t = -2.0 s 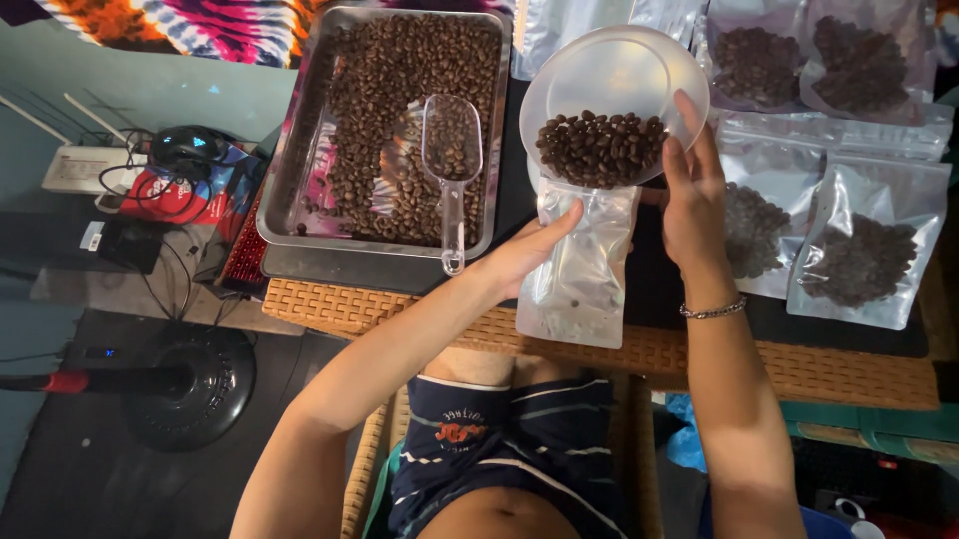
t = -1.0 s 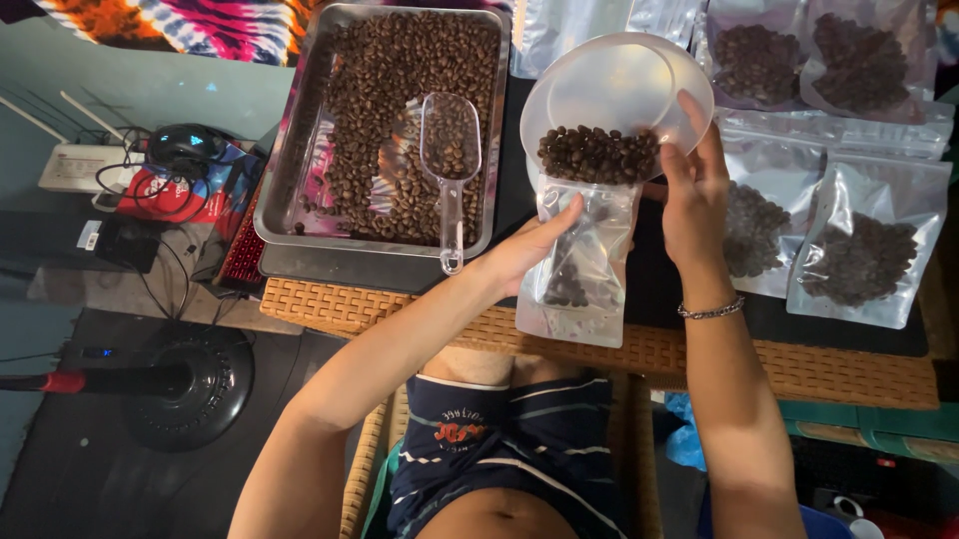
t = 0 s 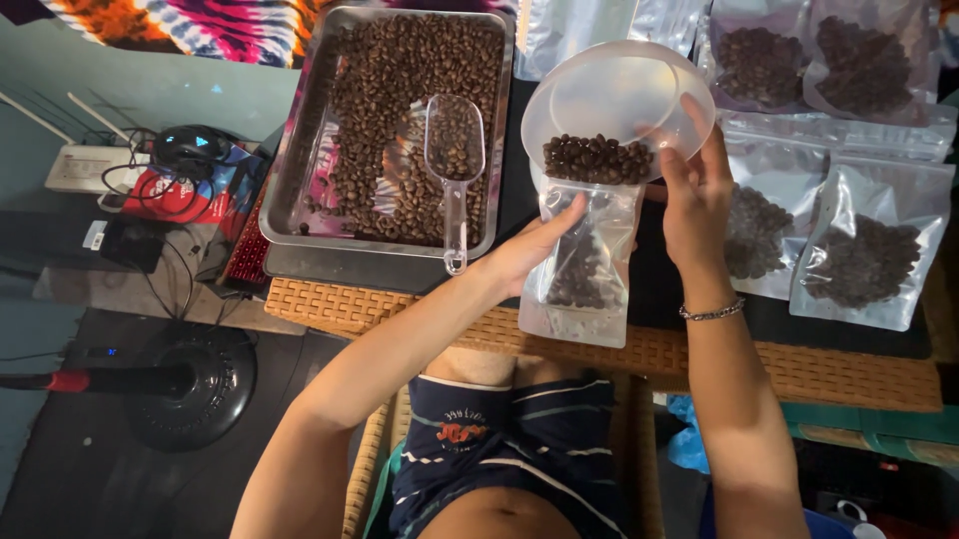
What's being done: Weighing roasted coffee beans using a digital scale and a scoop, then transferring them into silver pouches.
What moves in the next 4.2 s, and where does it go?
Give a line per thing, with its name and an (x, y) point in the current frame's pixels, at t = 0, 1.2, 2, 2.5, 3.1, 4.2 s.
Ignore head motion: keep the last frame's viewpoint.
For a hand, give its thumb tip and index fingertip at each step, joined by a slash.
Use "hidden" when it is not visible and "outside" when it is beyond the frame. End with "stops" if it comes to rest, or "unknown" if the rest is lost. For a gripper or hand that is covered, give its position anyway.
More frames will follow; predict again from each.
translucent plastic bowl: (619, 111) (624, 124) (644, 126) (611, 115) (590, 120) (586, 127)
silver zip pouch: (580, 265) (581, 265) (583, 259) (585, 264) (587, 258) (598, 251)
left hand: (581, 201)/(579, 200) (578, 187)/(587, 203) (584, 186)/(598, 205) (587, 181)/(612, 205) (573, 185)/(603, 202) (584, 232)/(582, 223)
right hand: (663, 148)/(683, 100) (675, 149)/(699, 103) (673, 152)/(700, 117) (666, 130)/(656, 127) (651, 130)/(653, 128) (620, 212)/(624, 207)

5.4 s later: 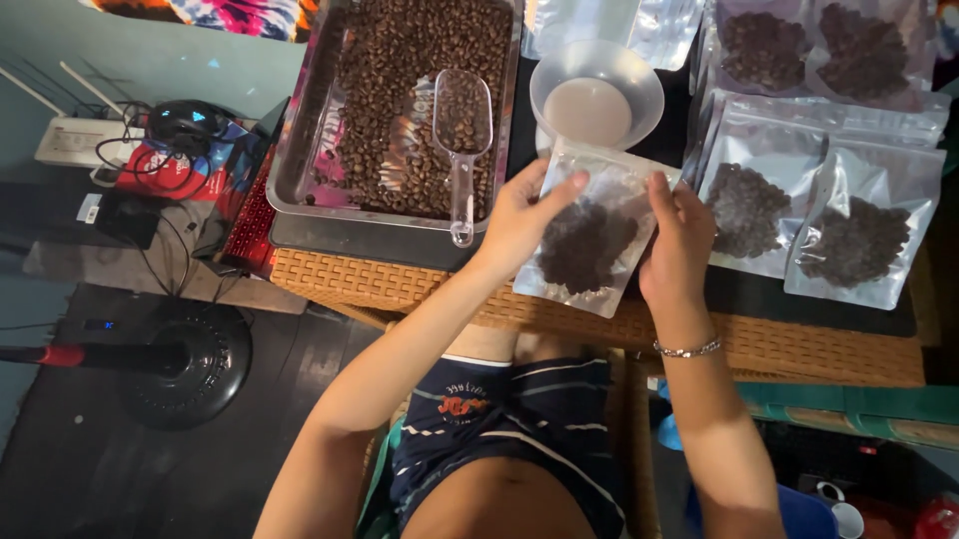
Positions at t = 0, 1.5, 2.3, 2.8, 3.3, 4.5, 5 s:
left hand: (588, 174)/(581, 162) (615, 150)/(596, 153) (584, 145)/(575, 154) (579, 138)/(573, 144) (578, 135)/(572, 141) (622, 146)/(602, 159) (591, 137)/(585, 161)
right hand: (652, 179)/(650, 188) (612, 146)/(627, 163) (631, 141)/(645, 175) (649, 145)/(665, 190) (663, 146)/(665, 177) (621, 153)/(637, 169) (645, 134)/(644, 165)

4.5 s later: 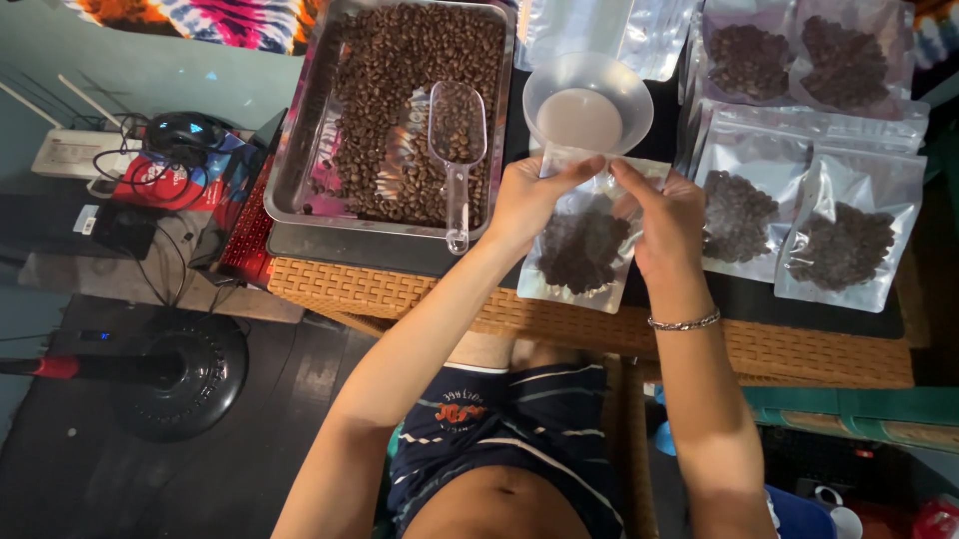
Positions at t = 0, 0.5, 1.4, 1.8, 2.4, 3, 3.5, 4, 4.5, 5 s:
silver zip pouch: (587, 231) (583, 231) (615, 206) (762, 116) (771, 30) (769, 26) (721, 33) stops
clear plastic scoop: (457, 147) (457, 147) (457, 147) (457, 147) (457, 147) (457, 147) (457, 147) (457, 147) (468, 156) (471, 187)
left hand: (612, 154)/(593, 167) (582, 146)/(576, 169) (578, 116)/(587, 125) (696, 145)/(698, 117) (716, 56)/(710, 59) (710, 13)/outside (349, 93)/(341, 73) (347, 161)/(320, 118) (349, 177)/(330, 131) (352, 168)/(345, 142)
right hand: (612, 161)/(627, 176) (634, 142)/(634, 172) (621, 219)/(630, 209) (778, 152)/(790, 119) (818, 51)/(833, 17) (805, 43)/(809, 40) (523, 202)/(492, 186) (453, 235)/(421, 227) (454, 162)/(479, 148) (480, 170)/(490, 157)

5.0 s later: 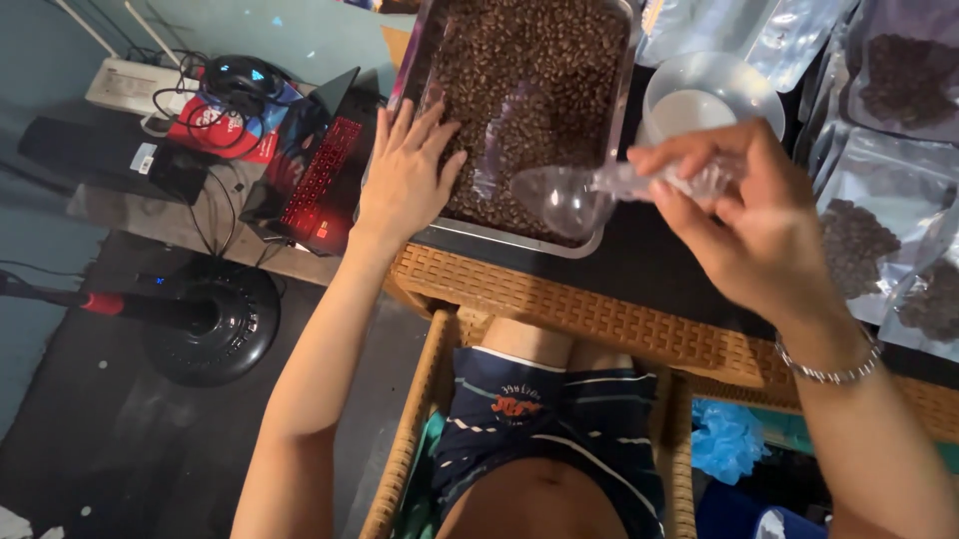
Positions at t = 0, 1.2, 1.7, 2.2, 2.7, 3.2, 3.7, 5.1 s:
clear plastic scoop: (587, 190) (582, 106) (585, 74) (584, 75) (573, 76) (584, 91) (619, 137) (817, 95)
left hand: (462, 153)/(455, 123) (473, 157)/(457, 133) (469, 155)/(456, 130) (476, 156)/(461, 127) (468, 152)/(469, 140) (468, 150)/(463, 139) (554, 78)/(549, 58) (643, 126)/(641, 104)
right hand: (659, 189)/(677, 178) (551, 154)/(563, 169) (549, 122)/(559, 125) (589, 89)/(577, 102) (563, 107)/(570, 114) (612, 149)/(603, 137) (710, 199)/(671, 170) outside/(951, 122)

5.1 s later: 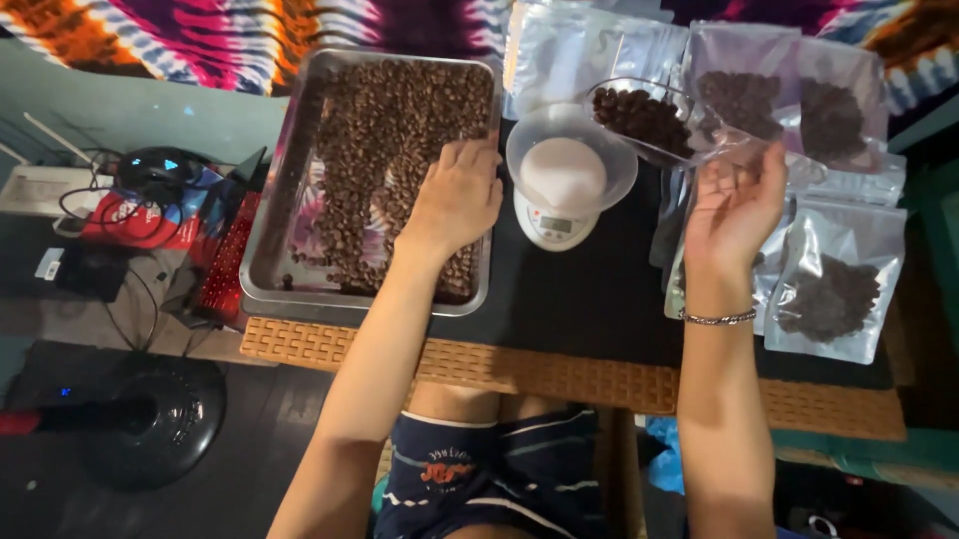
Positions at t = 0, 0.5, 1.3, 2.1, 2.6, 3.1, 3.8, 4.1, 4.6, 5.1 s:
clear plastic scoop: (668, 129) (667, 132) (671, 131) (686, 149) (679, 152) (673, 157) (676, 146) (680, 150) (683, 147) (689, 151)
left hand: (500, 182)/(498, 161) (535, 241)/(514, 183) (513, 243)/(505, 177) (526, 178)/(519, 139) (527, 189)/(516, 144) stops
right hand: (779, 139)/(759, 147) (769, 150)/(752, 167) (777, 151)/(760, 168) (781, 145)/(770, 160) (772, 145)/(771, 168) (758, 144)/(763, 169) (762, 143)/(763, 161) (768, 146)/(768, 172) (772, 144)/(770, 171) (782, 146)/(776, 174)

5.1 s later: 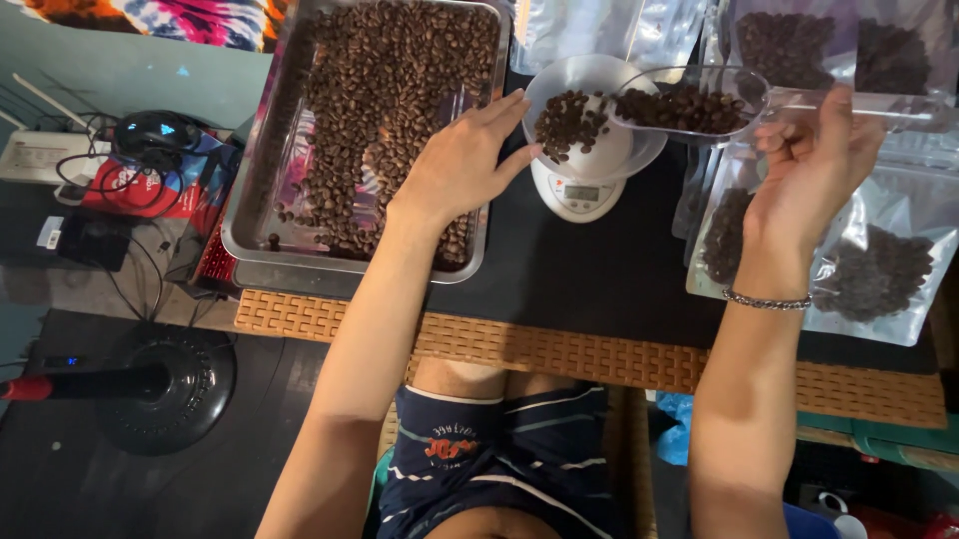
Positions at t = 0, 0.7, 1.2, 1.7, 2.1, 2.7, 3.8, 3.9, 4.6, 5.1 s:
clear plastic scoop: (728, 103) (730, 97) (719, 120) (724, 126) (748, 122) (758, 121) (755, 94) (757, 96) (764, 114) (733, 92)
right hand: (844, 95)/(831, 130) (839, 94)/(835, 112) (837, 100)/(833, 107) (842, 97)/(833, 108) (881, 111)/(894, 108) (888, 115)/(935, 102) (867, 99)/(899, 96) (872, 102)/(865, 123) (885, 111)/(872, 127) (839, 96)/(838, 93)

